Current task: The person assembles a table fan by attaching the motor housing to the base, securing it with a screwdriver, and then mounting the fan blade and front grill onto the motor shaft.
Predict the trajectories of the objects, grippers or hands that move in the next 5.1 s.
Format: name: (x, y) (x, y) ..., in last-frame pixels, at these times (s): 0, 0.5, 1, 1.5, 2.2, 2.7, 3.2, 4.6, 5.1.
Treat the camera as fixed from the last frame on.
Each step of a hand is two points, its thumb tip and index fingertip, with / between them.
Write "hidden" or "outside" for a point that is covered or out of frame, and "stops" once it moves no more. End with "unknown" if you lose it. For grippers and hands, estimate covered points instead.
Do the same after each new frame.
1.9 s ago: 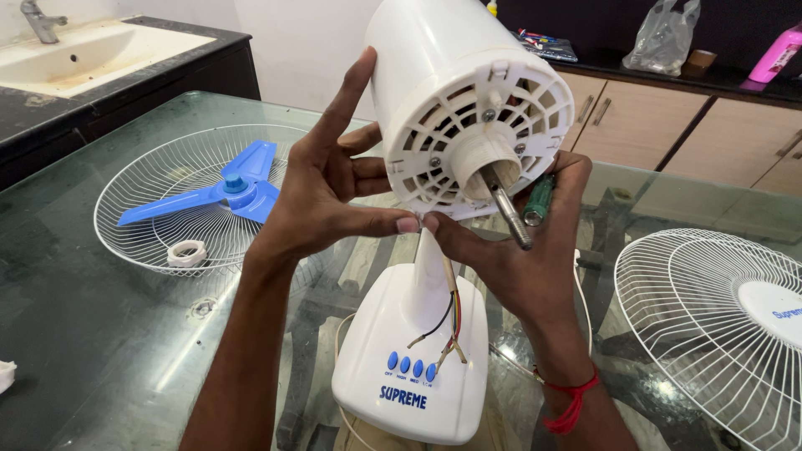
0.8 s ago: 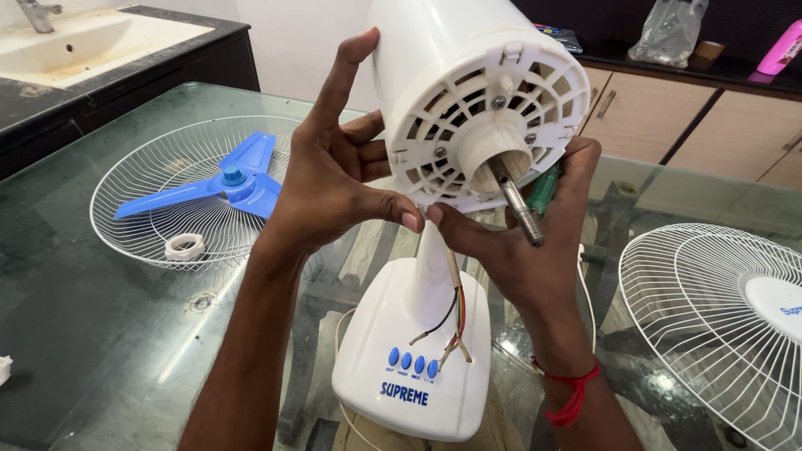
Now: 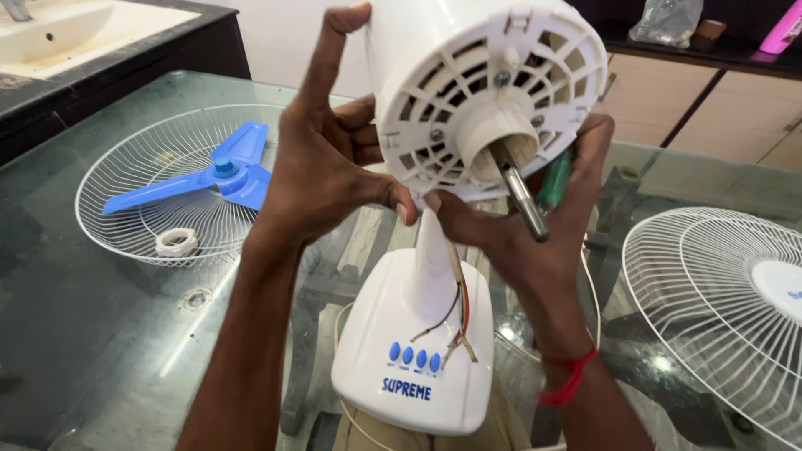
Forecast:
green screwdriver: (555, 179) (560, 164) (565, 162) (580, 165) (691, 204) outside outside (787, 197) (543, 263)
left hand: (425, 207)/(348, 0) (420, 210)/outside (414, 211)/(350, 1) (427, 209)/(352, 3) (411, 205)/(366, 1) (405, 177)/(385, 6) (415, 111)/(382, 45) (413, 216)/(387, 102) (418, 278)/(396, 229)
right hand: (433, 201)/(535, 122) (429, 197)/(534, 107) (422, 196)/(532, 117) (439, 196)/(533, 114) (553, 162)/(610, 200) (571, 149)/(623, 160) (569, 141)/(627, 149) (592, 161)/(625, 183) (477, 275)/(472, 227)

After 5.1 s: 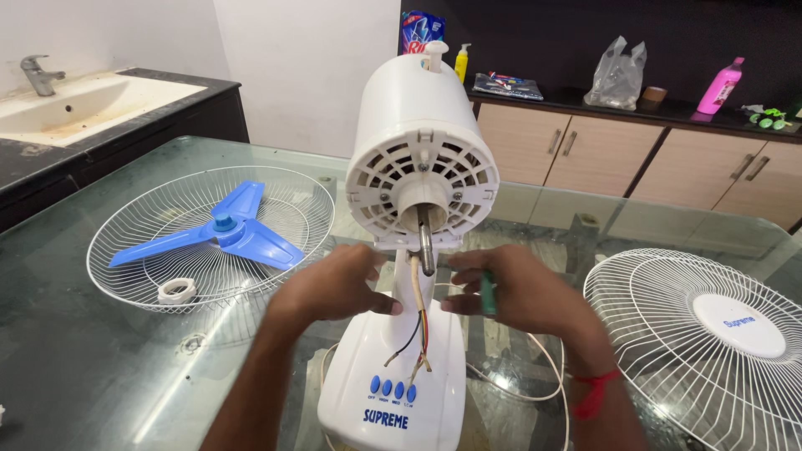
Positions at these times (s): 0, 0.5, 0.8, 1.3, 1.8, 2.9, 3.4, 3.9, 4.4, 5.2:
white table fan body with motor: (414, 239) (416, 242) (420, 226) (424, 202) stops
green screwdriver: (487, 291) (438, 295) (436, 290) (428, 282) (484, 294) (507, 341) (478, 351) stops
left hand: (399, 313)/(380, 271) (407, 324)/(397, 298) (412, 306)/(401, 283) (421, 269)/(411, 231) (400, 224)/(399, 231) (446, 291)/(434, 277) (447, 287)/(436, 272) (318, 219)/(301, 230) (264, 269)/(245, 236) (273, 262)/(273, 258)
right hand: (446, 307)/(441, 267) (432, 298)/(437, 278) (434, 282)/(440, 268) (436, 257)/(435, 215) (501, 282)/(481, 275) (508, 338)/(504, 315) (497, 313)/(503, 298) (486, 238)/(500, 231) (423, 271)/(437, 264) (400, 290)/(410, 282)

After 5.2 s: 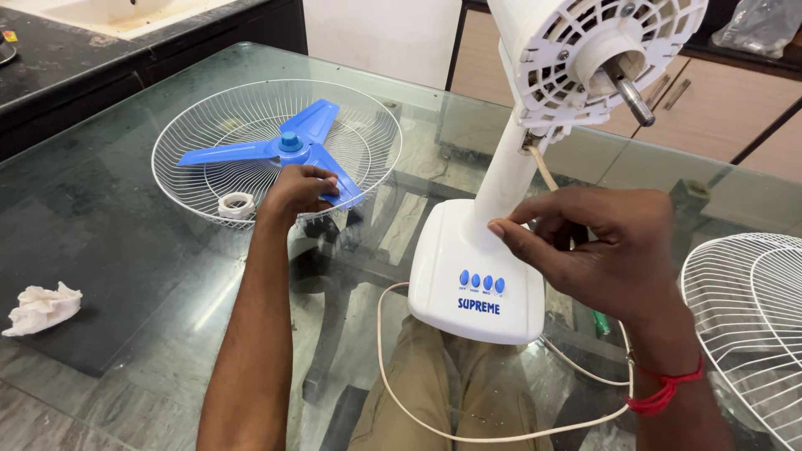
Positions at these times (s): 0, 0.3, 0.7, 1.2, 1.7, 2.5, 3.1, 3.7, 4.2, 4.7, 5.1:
blue three-blade fan propeller: (292, 152) (287, 145) (288, 136) (317, 146) (339, 114) (357, 63) (319, 84) (255, 152) (236, 257) (231, 328) (229, 316)
left hand: (332, 184)/(331, 181) (332, 176)/(327, 160) (341, 157)/(339, 137) (337, 83)/(343, 91) (331, 22)/(351, 44) (597, 178)/(605, 136) (535, 198)/(519, 141) (195, 83)/(131, 47) (287, 306)/(251, 211) (260, 376)/(243, 278) (252, 356)/(247, 264)
right hand: (503, 225)/(517, 218) (499, 229)/(509, 221) (494, 231)/(508, 224) (487, 234)/(502, 231) (486, 215)/(497, 184) (632, 151)/(571, 141) (550, 172)/(507, 163) (454, 215)/(442, 186) (408, 241)/(395, 216) (363, 272)/(359, 251) (373, 278)/(376, 246)

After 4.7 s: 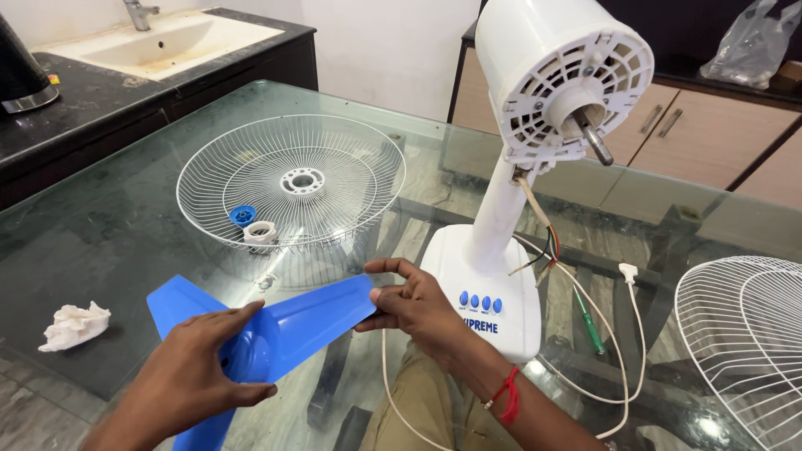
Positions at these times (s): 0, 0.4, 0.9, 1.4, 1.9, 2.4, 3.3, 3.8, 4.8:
blue three-blade fan propeller: (248, 345) (244, 334) (220, 339) stops
blue blade cap nut: (242, 215) (242, 215) (242, 215) (238, 211) (231, 200) (211, 294) (225, 331) stops
white plastic lock ring: (259, 234) (259, 234) (259, 234) (259, 234) (259, 234) (259, 234) (259, 234) (250, 225) (306, 388)
left hand: (273, 392)/(259, 297) (265, 373)/(262, 285) (265, 307)/(244, 256) (251, 226)/(244, 200) (248, 202)/(242, 180) (231, 302)/(220, 270) (262, 259)/(249, 238) (266, 239)/(245, 221) (308, 427)/(339, 352)
right hand: (372, 291)/(367, 272) (381, 297)/(384, 267) (407, 303)/(408, 278) (409, 303)/(410, 284) stops

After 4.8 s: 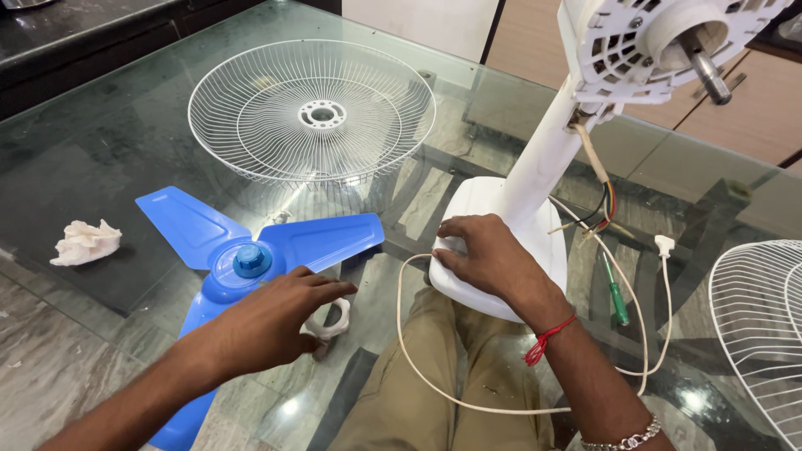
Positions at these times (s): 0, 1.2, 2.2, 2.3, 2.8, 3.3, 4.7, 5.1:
white table fan body with motor: (575, 118) (575, 118) (575, 118) (575, 118) (575, 118) (575, 118) (577, 95) (583, 84)
white wire grill with open hub: (321, 115) (316, 104) outside outside (511, 82) (577, 163) (713, 47) (686, 17)
left hand: (322, 357)/(359, 289) (190, 114)/(197, 116) outside outside outside outside (475, 124)/(504, 134) (487, 125)/(520, 136)
right hand: (437, 252)/(437, 230) (434, 253)/(434, 224) (626, 149)/(716, 45) (629, 147)/(726, 42) outside outside outside outside

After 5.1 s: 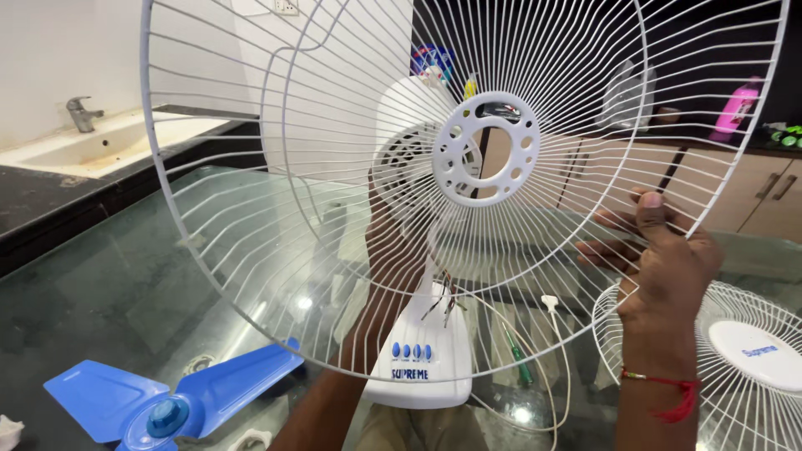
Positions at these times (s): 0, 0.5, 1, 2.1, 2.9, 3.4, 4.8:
white wire grill with open hub: (486, 149) (485, 155) (483, 166) (445, 158) (474, 104) (477, 176) (437, 210)
left hand: (368, 253)/(400, 252) (361, 259)/(398, 253) (351, 261)/(394, 251) (293, 232)/(369, 206) (308, 256)/(298, 127) (240, 240)/(293, 149) (386, 185)/(370, 153)
right hand: (654, 188)/(636, 196) (645, 193)/(629, 202) (650, 193)/(631, 201) (580, 212)/(563, 215) (541, 236)/(528, 231) (639, 196)/(656, 171) (569, 207)/(567, 195)

